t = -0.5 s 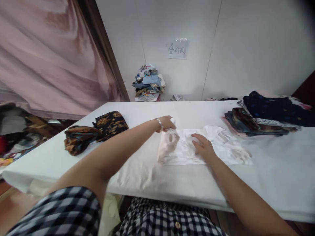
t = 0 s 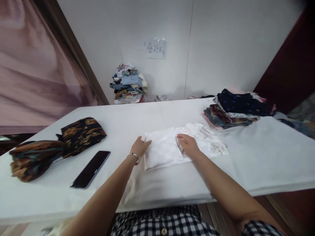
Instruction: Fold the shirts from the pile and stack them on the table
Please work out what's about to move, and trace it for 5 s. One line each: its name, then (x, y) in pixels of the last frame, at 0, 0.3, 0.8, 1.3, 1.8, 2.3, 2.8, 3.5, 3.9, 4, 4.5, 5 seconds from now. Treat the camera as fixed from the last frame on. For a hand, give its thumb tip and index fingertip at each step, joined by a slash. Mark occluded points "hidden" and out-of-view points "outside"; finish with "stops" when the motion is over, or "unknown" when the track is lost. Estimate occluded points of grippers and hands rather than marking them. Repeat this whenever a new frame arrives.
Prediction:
white shirt: (182, 146) (176, 147) (157, 151) (156, 151) (158, 152) (158, 152) (160, 151) (173, 147) (172, 148) (175, 148) (171, 148) (164, 117)
left hand: (149, 139)/(141, 134) (145, 142)/(141, 135) (127, 151)/(122, 144) unknown
right hand: (180, 140)/(176, 136) (176, 145)/(173, 141) (168, 143)/(166, 136) (180, 130)/(180, 126) (194, 129)/(193, 128) (152, 151)/(153, 143) (149, 152)/(150, 144) (170, 148)/(171, 138) (180, 158)/(184, 146) (185, 165)/(186, 162) (176, 152)/(176, 155) (178, 134)/(176, 133)

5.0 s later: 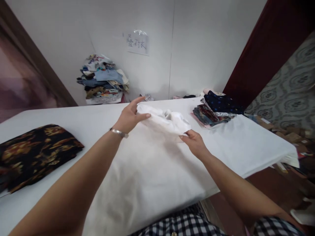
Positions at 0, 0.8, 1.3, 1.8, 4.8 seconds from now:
white shirt: (165, 121) (157, 160) (158, 161) (159, 161) (230, 101)
left hand: (150, 117)/(145, 101) (139, 156)/(134, 151) (138, 170)/(135, 162) (154, 168)/(150, 155) (144, 181)/(148, 173)
right hand: (180, 138)/(178, 136) (174, 152)/(174, 142) (178, 156)/(174, 146) (174, 158)/(169, 151) (189, 141)/(187, 139)

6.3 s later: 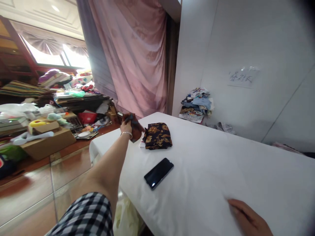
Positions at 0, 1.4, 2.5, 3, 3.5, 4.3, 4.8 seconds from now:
brown and teal patterned shirt: (133, 127) (237, 193) (290, 168) (281, 162) (243, 213) (232, 188) (234, 185)
left hand: (137, 120)/(133, 119) (216, 181)/(212, 184) (230, 198)/(217, 167) (193, 118)/(193, 109) (224, 130)/(220, 125) (198, 145)/(195, 140) (198, 188)/(199, 179)
right hand: (234, 211)/(229, 204) (306, 211)/(304, 220) outside unknown

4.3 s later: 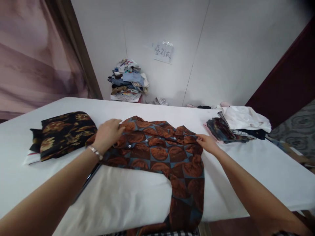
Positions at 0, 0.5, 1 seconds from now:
left hand: (124, 127)/(123, 123) (134, 166)/(136, 157) (113, 166)/(122, 157)
right hand: (197, 141)/(193, 137) (201, 125)/(199, 125) (198, 198)/(193, 179)

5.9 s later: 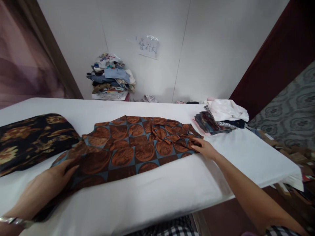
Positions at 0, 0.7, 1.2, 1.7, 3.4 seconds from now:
brown and teal patterned shirt: (132, 149) (133, 142) (142, 145) (137, 147) (144, 151)
left hand: (73, 166)/(77, 162) (171, 142)/(170, 138) (132, 99)/(133, 99) unknown
right hand: (194, 145)/(192, 140) (183, 154)/(178, 153) (187, 148)/(185, 140) (187, 148)/(183, 145) (182, 155)/(180, 146)

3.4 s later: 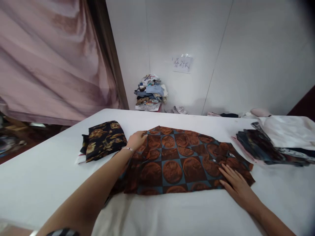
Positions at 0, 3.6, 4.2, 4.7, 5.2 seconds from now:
brown and teal patterned shirt: (176, 164) (156, 168) (166, 167) (171, 168) (176, 168)
left hand: (147, 135)/(146, 135) (178, 169)/(180, 164) (165, 167)/(160, 157) (167, 152)/(166, 151) (144, 160)/(145, 152)
right hand: (221, 182)/(218, 169) (196, 147)/(189, 135) (204, 156)/(200, 150) (203, 164)/(201, 156) (205, 166)/(202, 157)

